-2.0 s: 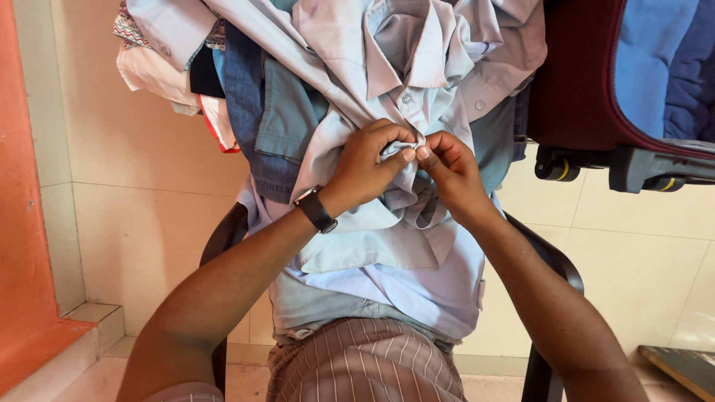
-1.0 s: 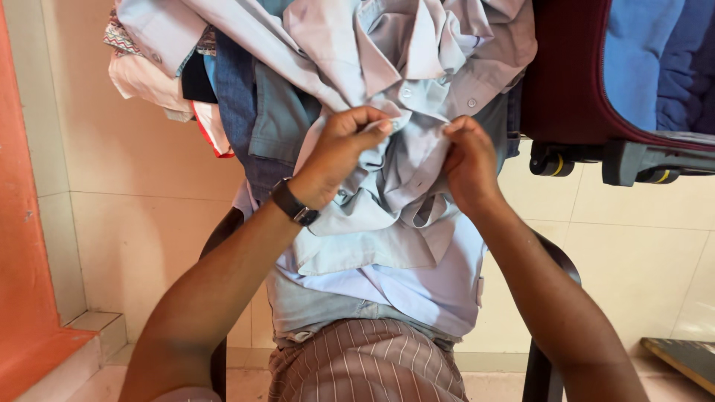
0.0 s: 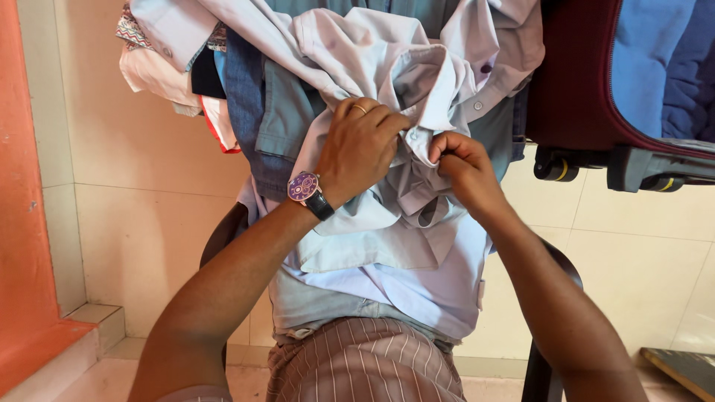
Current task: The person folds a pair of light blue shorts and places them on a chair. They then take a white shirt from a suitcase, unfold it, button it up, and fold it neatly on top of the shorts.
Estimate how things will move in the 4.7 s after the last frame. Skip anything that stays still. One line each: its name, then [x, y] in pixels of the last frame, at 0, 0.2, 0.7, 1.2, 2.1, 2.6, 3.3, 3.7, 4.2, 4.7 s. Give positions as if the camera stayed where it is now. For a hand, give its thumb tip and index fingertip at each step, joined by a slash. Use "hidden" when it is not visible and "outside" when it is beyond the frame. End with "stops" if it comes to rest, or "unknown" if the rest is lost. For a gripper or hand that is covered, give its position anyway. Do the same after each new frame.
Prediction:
pale grey-white button-up shirt: [391, 98] [394, 99] [392, 103] [391, 106] [382, 113] [384, 117] [385, 117] [382, 117] stops
left hand: [395, 138]/[407, 123] [402, 145]/[412, 131] [402, 150]/[416, 142] [412, 157]/[406, 147] [403, 170]/[398, 167] [422, 187]/[401, 167] [417, 174]/[406, 160] [411, 171]/[411, 159] [403, 169]/[399, 165] [395, 164]/[392, 167]
right hand: [443, 164]/[434, 164] [422, 152]/[433, 152] [427, 145]/[426, 145] [426, 144]/[431, 146] [414, 170]/[420, 159] [424, 175]/[421, 162] [423, 167]/[428, 159] [421, 172]/[424, 163] [414, 176]/[418, 166] [407, 175]/[408, 155]

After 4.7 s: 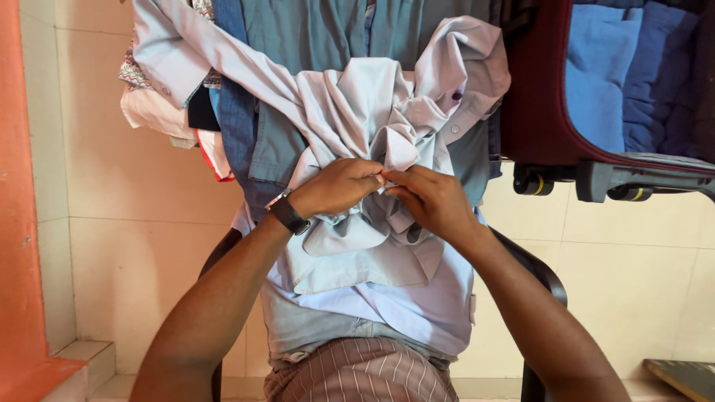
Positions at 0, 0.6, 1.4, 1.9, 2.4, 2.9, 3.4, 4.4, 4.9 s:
pale grey-white button-up shirt: [363, 143] [370, 144] [374, 153] [368, 155] [373, 136] [375, 143] [380, 85] [372, 37] [355, 47]
left hand: [380, 181]/[377, 185] [397, 184]/[390, 190] [351, 148]/[336, 113] [286, 88]/[255, 68] [400, 170]/[375, 176] [357, 106]/[341, 81] unknown
right hand: [391, 192]/[390, 173] [409, 175]/[408, 173] [448, 161]/[459, 123] [488, 134]/[496, 128] [440, 166]/[454, 160] [419, 194]/[418, 167] [410, 195]/[417, 175] [396, 195]/[414, 201] [400, 170]/[424, 145]

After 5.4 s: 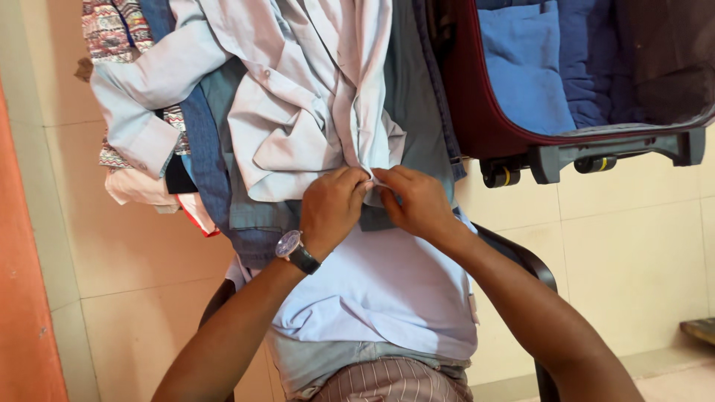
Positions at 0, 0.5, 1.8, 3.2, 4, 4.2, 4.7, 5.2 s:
pale grey-white button-up shirt: [307, 89] [308, 89] [311, 91] [308, 108] [309, 117] [310, 121] [307, 132] [311, 126]
left hand: [369, 184]/[362, 182] [365, 183]/[359, 181] [376, 181]/[366, 181] [366, 175]/[372, 181] [371, 178]/[372, 162] [364, 172]/[367, 165] [363, 185]/[354, 181] [213, 131]/[201, 121]
right hand: [383, 190]/[374, 169] [373, 190]/[376, 175] [373, 185]/[382, 174] [379, 181]/[380, 175] [382, 180]/[381, 169] [386, 179]/[381, 170] [417, 168]/[406, 169] [378, 217]/[366, 201]

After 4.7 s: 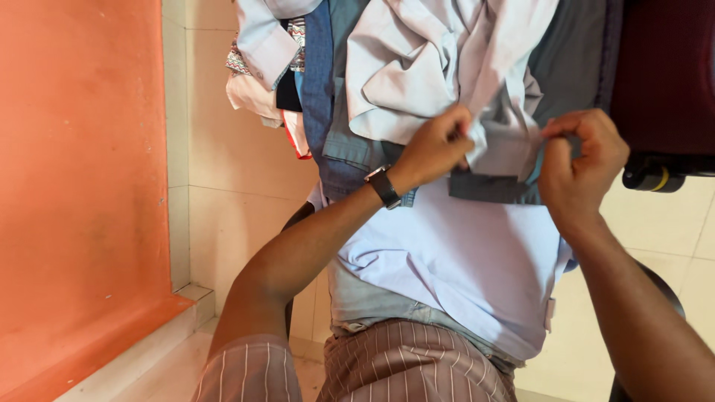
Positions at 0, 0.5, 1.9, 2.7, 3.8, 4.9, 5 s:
pale grey-white button-up shirt: [436, 67] [438, 63] [461, 16] [458, 32] [460, 34] [458, 22] [457, 15]
left hand: [474, 143]/[465, 135] [333, 47]/[325, 34] [448, 133]/[465, 116] [428, 134]/[414, 95] [471, 163]/[448, 129] [460, 159]/[461, 140] [471, 167]/[455, 144]
right hand: [553, 136]/[540, 134] [478, 181]/[471, 161] [472, 139]/[479, 100] [461, 150]/[457, 131] [471, 140]/[458, 130] [476, 140]/[475, 138] [472, 142]/[474, 139]

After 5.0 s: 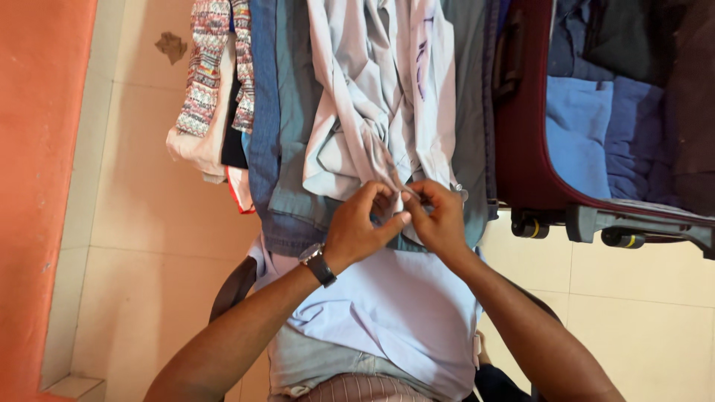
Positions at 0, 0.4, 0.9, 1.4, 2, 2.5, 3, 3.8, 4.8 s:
left hand: [404, 216]/[390, 197] [395, 201]/[383, 203] [402, 213]/[383, 206] [394, 201]/[386, 197] [392, 205]/[387, 202] [394, 209]/[386, 211] [391, 212]/[381, 221] [312, 142]/[337, 131] [344, 173]/[342, 132]
right hand: [403, 195]/[405, 192] [398, 202]/[398, 195] [403, 204]/[399, 193] [401, 199]/[401, 192] [406, 206]/[392, 190] [402, 208]/[397, 202] [395, 215]/[396, 209] [428, 178]/[430, 175] [457, 194]/[460, 184]

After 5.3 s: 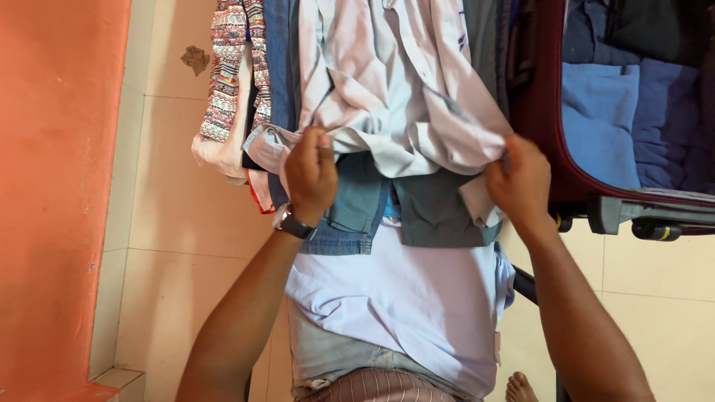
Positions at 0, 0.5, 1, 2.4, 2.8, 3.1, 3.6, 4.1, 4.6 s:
pale grey-white button-up shirt: [389, 89] [388, 111] [378, 80] [391, 12] [395, 13] [391, 16] [387, 15] [372, 10] [377, 10]
left hand: [331, 137]/[330, 142] [354, 173]/[336, 178] [363, 101]/[361, 85] outside [355, 34]/outside [370, 91]/[359, 72] [344, 84]/[340, 75] [183, 97]/[179, 90] [283, 79]/[249, 55]
right hand: [501, 162]/[501, 154] [480, 168]/[489, 144] [423, 164]/[422, 151] outside [443, 4]/outside [428, 95]/[443, 68] [431, 96]/[447, 74] stops

